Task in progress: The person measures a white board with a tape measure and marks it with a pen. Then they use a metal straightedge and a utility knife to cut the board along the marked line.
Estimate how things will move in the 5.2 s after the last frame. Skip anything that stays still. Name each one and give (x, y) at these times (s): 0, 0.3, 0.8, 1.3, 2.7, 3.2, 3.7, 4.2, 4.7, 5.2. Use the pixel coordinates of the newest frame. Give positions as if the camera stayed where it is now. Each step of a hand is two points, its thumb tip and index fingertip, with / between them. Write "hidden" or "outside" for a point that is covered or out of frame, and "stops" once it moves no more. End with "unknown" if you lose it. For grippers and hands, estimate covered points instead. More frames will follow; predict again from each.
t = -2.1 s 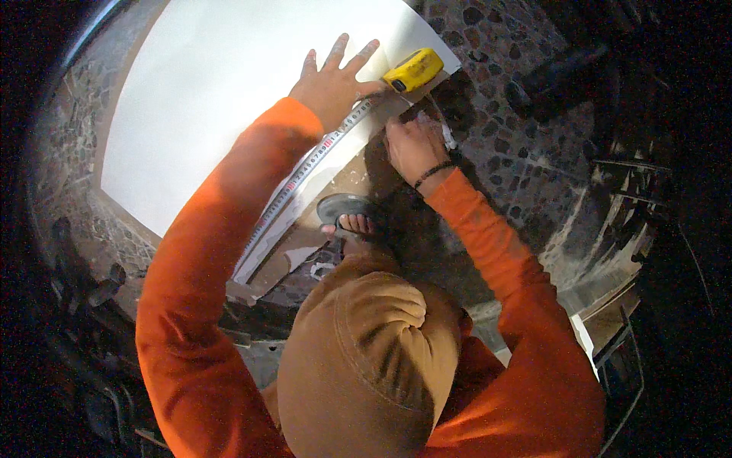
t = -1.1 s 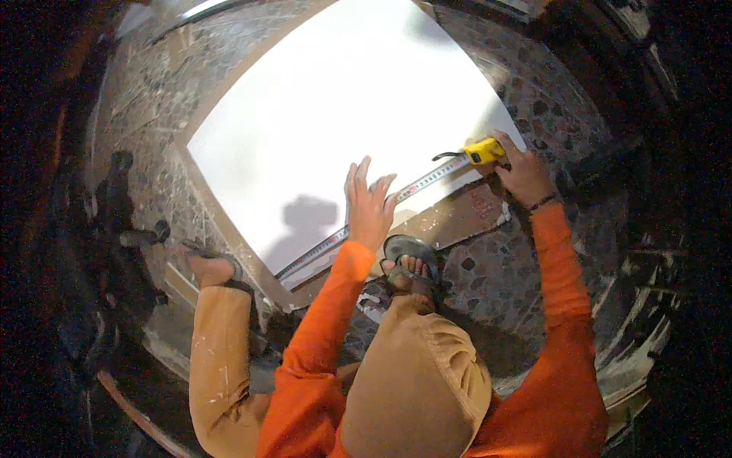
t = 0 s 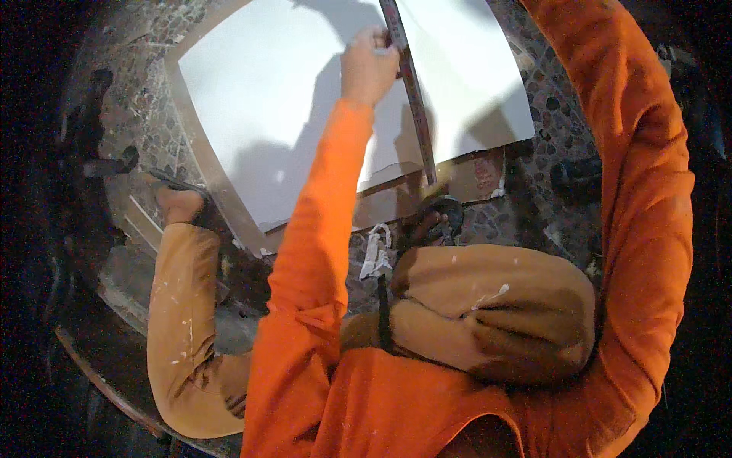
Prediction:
yellow tape measure: (391, 11) (374, 17) (416, 20) (411, 17) outside outside outside outside outside outside
left hand: (399, 45)/(390, 41) (396, 60)/(388, 54) (418, 36)/(410, 32) (412, 39)/(409, 32) (415, 43)/(409, 15) (397, 34)/(400, 6) (404, 41)/outside (383, 40)/outside (404, 30)/outside (409, 25)/outside
right hand: outside outside outside outside outside outside outside outside outside (466, 58)/(473, 54)

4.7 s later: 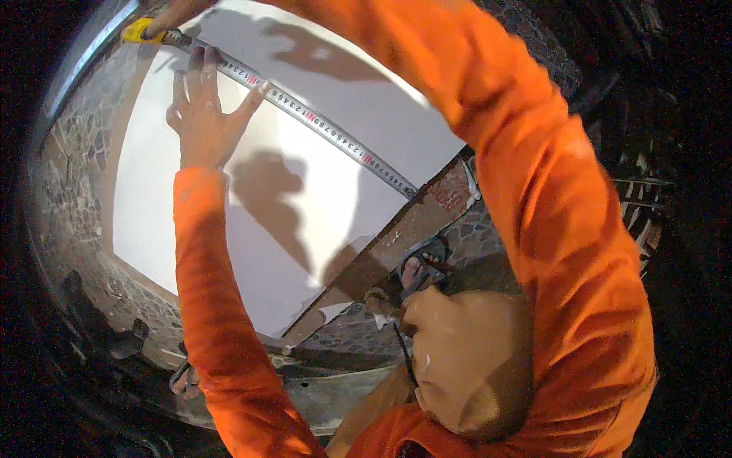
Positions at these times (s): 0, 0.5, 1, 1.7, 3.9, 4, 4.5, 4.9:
yellow tape measure: (142, 32) (143, 28) (147, 28) (150, 29) (157, 30) (158, 28) (163, 24) (163, 25)
slim dark utility knife: hidden (355, 84) (249, 29) (211, 23) (201, 40) (201, 37) stops
left hand: (262, 91)/(210, 57) (261, 84)/(211, 46) (240, 71)/(211, 46) (246, 66)/(175, 40) (253, 71)/(185, 41) (252, 69)/(183, 38) (256, 66)/(188, 32) (254, 69)/(190, 34)
right hand: (156, 27)/(154, 8) (342, 90)/(350, 73) (260, 30)/(255, 24) (219, 25)/(208, 17) (218, 30)/(204, 33) (216, 31)/(204, 30) (220, 28)/(203, 28) (223, 36)/(200, 33)

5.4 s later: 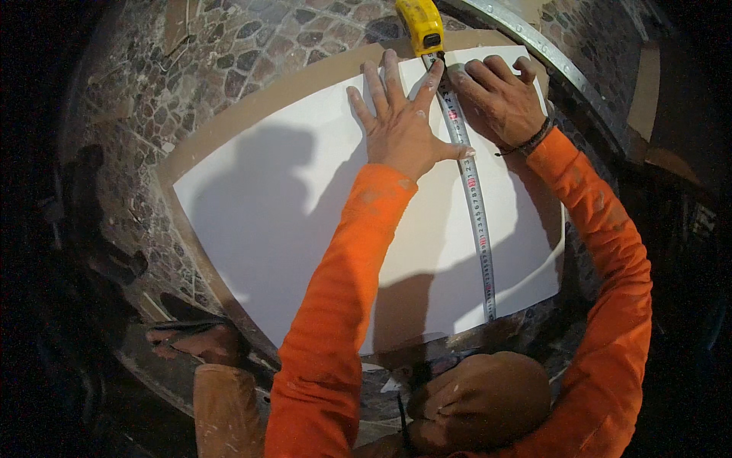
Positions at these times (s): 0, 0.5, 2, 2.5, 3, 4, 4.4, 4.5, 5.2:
yellow tape measure: (421, 24) (419, 19) (478, 349) (379, 360) (310, 359) stops
long metal straightedge: (492, 14) (492, 14) (492, 14) outside outside (468, 236) (478, 242) (476, 241) (464, 249)
slim dark utility knife: (448, 78) hidden hidden hidden hidden hidden hidden hidden (481, 337)
left hand: (464, 156)/(439, 64) (458, 154)/(418, 72) (481, 363)/(494, 326) (332, 375)/(345, 354) (306, 371)/(303, 355) (461, 173)/(409, 118) (469, 167)/(426, 110) (466, 164)/(423, 108) (462, 168)/(420, 111)
right hand: (468, 98)/(457, 77) (415, 37)/outside (485, 338)/(471, 326) (558, 81)/(552, 56) (589, 76)/(585, 49) (466, 348)/(485, 333) (471, 344)/(493, 330) (470, 344)/(493, 329) (458, 350)/(480, 335)

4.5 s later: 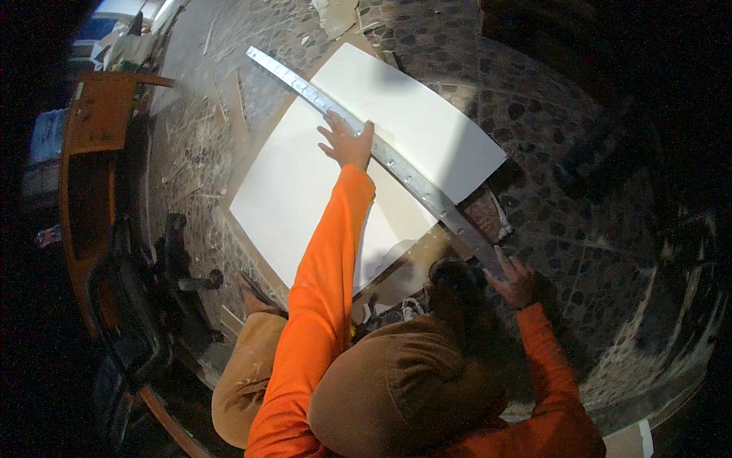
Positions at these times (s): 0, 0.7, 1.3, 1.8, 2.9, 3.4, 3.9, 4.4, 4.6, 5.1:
long metal straightedge: (387, 156) (388, 174) (390, 173) (385, 162) (389, 171) (397, 172) (388, 167) (402, 161) (406, 161) (397, 156)
slim dark utility knife: hidden (494, 261) (503, 261) (499, 258) (502, 260) (396, 99) (320, 87) (325, 84) hidden hidden
left hand: (372, 124)/(328, 112) (367, 127)/(326, 114) (368, 125)/(327, 113) (373, 126)/(330, 115) (352, 123)/(331, 113) (351, 125)/(334, 114) (354, 132)/(338, 118) (358, 136)/(349, 121) (359, 138)/(352, 126) (366, 135)/(356, 121)
right hand: (488, 274)/(498, 246) (477, 285)/(487, 256) (484, 280)/(493, 252) (487, 280)/(495, 253) (484, 282)/(495, 252) (390, 110)/(389, 99) (327, 90)/(330, 86) (330, 92)/(335, 92) (331, 94)/(335, 94) (330, 100)/(337, 97)

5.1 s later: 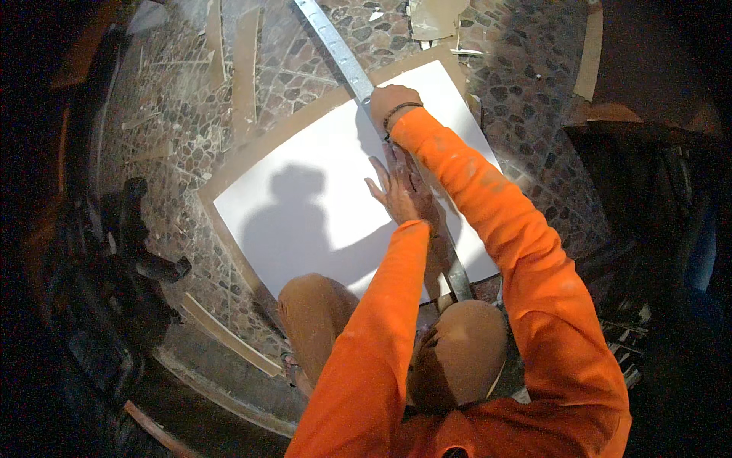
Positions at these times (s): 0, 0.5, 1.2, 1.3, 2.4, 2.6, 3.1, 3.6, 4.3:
long metal straightedge: (414, 183) (411, 188) (409, 186) (410, 185) (412, 178) (410, 181) (409, 186) (412, 190) (427, 220)
slim dark utility knife: hidden hidden (417, 183) (422, 188) (412, 128) (378, 102) hidden hidden hidden
left hand: (405, 171)/(399, 150) (405, 178)/(393, 160) (403, 180)/(391, 152) (402, 177)/(391, 149) (407, 178)/(395, 152) (400, 179)/(390, 155) (399, 178)/(387, 153) (403, 177)/(391, 148) (420, 164)/(391, 136)
right hand: (378, 110)/(383, 106) (384, 133)/(387, 130) (417, 198)/(426, 200) (425, 206)/(433, 204) (420, 149)/(423, 147) (382, 119)/(389, 118) (385, 139)/(389, 138) (451, 270)/(456, 265) (452, 304)/(470, 293)

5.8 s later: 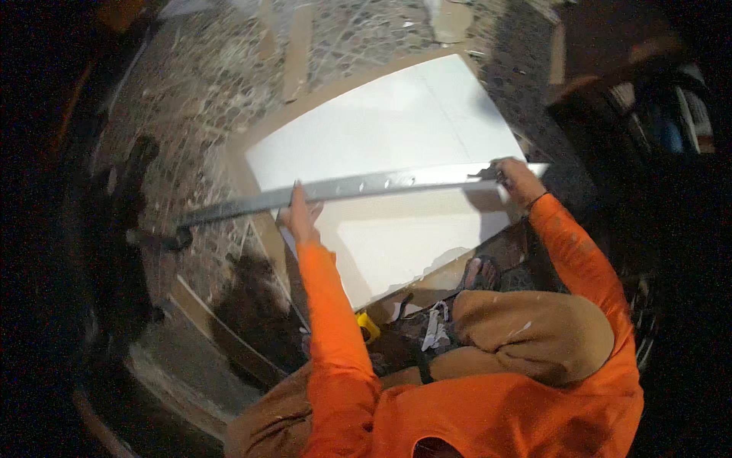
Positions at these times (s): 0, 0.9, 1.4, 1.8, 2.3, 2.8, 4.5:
long metal straightedge: (372, 184) (380, 119) (362, 135) (362, 140) (362, 145) (363, 148) (390, 134)
slim dark utility knife: (487, 174) (481, 117) (490, 91) (476, 96) (473, 100) (473, 99) (471, 107)
left hand: (298, 184)/(296, 190) (259, 160)/(256, 129) (335, 162)/(322, 141) (326, 154)/(275, 161) (344, 160)/(302, 145) (347, 160)/(308, 153) (328, 175)/(304, 154)
right hand: (500, 178)/(493, 169) (488, 123)/(482, 104) (487, 96)/(483, 84) (478, 108)/(466, 85) (480, 107)/(465, 88) (480, 110)/(463, 92) (482, 117)/(463, 100)

